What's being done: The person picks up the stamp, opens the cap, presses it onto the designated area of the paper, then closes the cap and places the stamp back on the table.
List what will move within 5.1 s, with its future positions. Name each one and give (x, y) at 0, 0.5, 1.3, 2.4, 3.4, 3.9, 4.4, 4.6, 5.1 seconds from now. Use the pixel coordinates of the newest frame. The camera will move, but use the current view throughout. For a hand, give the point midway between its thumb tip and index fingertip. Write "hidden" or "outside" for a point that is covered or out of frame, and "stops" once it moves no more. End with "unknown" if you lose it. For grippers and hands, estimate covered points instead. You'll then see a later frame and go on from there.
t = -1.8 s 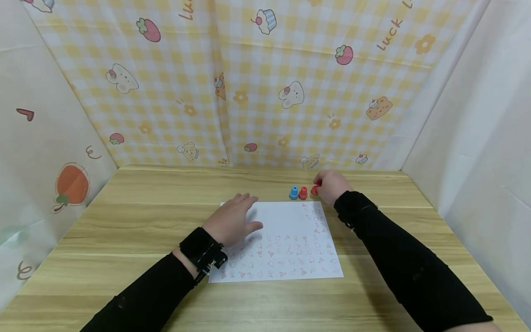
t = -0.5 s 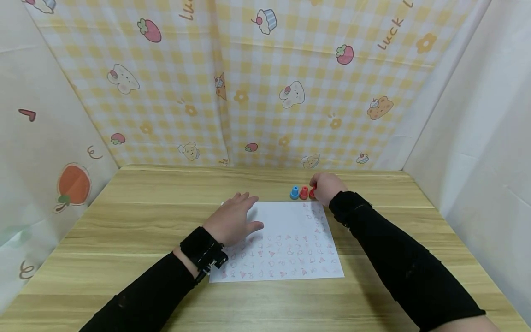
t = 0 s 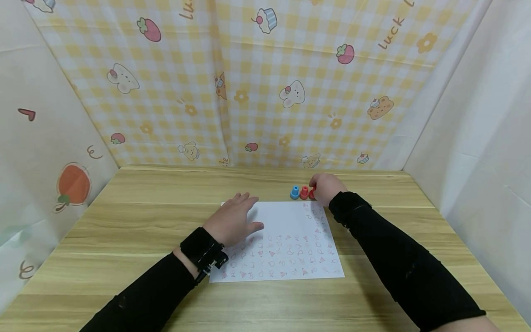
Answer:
mint green stamp: hidden hidden hidden (356, 207) (354, 209) (354, 209) (349, 205) (345, 204) (326, 205)
mint green stamp cap: hidden hidden hidden (355, 211) (353, 211) (353, 211) (348, 207) (344, 206) (324, 206)
right hand: (312, 189) (311, 190) (320, 187) (357, 199) (359, 204) (359, 205) (353, 202) (346, 202) (327, 203)

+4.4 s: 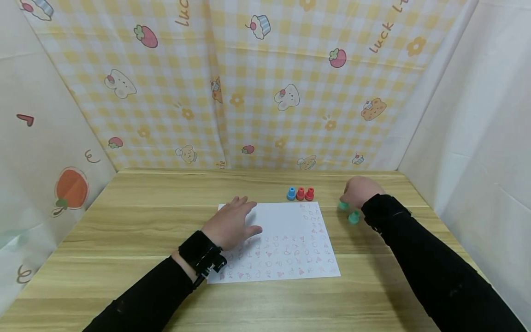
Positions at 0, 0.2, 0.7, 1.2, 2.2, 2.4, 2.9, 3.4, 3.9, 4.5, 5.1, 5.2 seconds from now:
mint green stamp: (344, 205) (340, 204) (321, 205) (297, 212) (271, 219) (270, 218) (271, 218) stops
mint green stamp cap: (343, 207) (339, 206) (320, 206) (295, 213) (267, 220) stops
right hand: (348, 202) (341, 201) (322, 203) (299, 212) (273, 218) (272, 218) (271, 219) stops

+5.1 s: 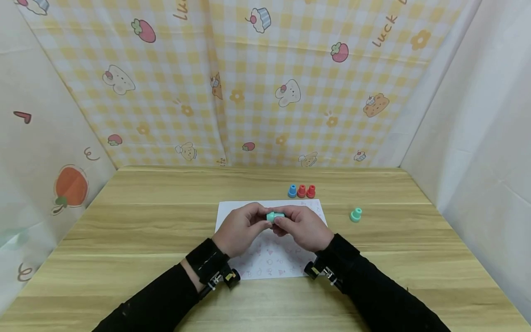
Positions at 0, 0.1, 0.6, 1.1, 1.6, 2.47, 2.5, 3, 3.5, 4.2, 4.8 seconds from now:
mint green stamp: (275, 217) (276, 217) (275, 215) (280, 212) (290, 207) (310, 210) (310, 210) (308, 218) stops
right hand: (268, 220) (268, 220) (269, 218) (277, 213) (289, 206) (306, 211) (306, 211) (306, 218) stops

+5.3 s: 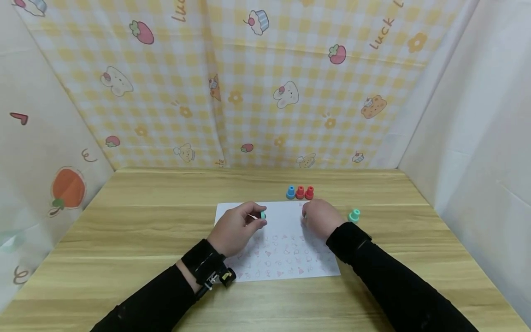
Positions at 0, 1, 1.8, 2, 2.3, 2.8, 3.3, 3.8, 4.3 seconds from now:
mint green stamp: (304, 219) (304, 219) (309, 198) (305, 197) (296, 201) (292, 205) (288, 209) stops
mint green stamp cap: (263, 216) (264, 216) (262, 213) (263, 210) (268, 208) (277, 208) (281, 209) stops
left hand: (263, 218) (263, 218) (262, 215) (263, 213) (269, 211) (277, 211) (280, 212) stops
right hand: (301, 222) (301, 223) (308, 197) (305, 198) (297, 201) (293, 205) (289, 209) (287, 212) (286, 213)

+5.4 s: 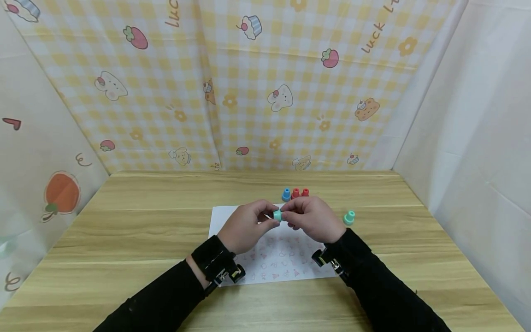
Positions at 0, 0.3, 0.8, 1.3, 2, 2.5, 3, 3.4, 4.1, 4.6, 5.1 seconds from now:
mint green stamp: (279, 215) (278, 215) (276, 213) (276, 212) (293, 199) (314, 190) (318, 191) (315, 193) stops
mint green stamp cap: (275, 216) (274, 216) (274, 214) (274, 213) (289, 200) (311, 192) (317, 194) (315, 197) stops
left hand: (277, 219) (276, 219) (274, 217) (275, 216) (270, 214) (264, 218) (262, 218) (260, 215) unknown
right hand: (279, 217) (277, 217) (276, 215) (276, 213) (292, 198) (312, 188) (316, 187) (314, 189) stops

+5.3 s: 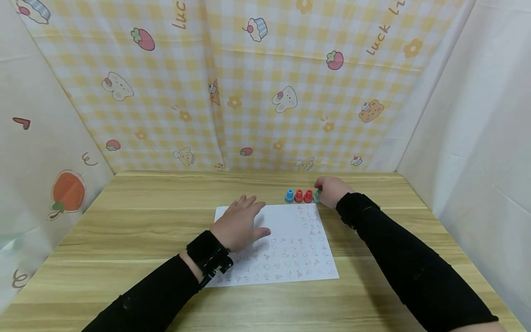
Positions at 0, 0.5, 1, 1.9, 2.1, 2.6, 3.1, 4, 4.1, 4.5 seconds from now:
mint green stamp: (352, 220) (352, 220) (352, 220) (352, 225) (352, 225) (345, 221) (329, 217) (292, 219) (288, 220) (277, 221)
right hand: (315, 191) (327, 196) (342, 207) (346, 220) (347, 220) (340, 216) (325, 212) (290, 216) (286, 216) (275, 217)

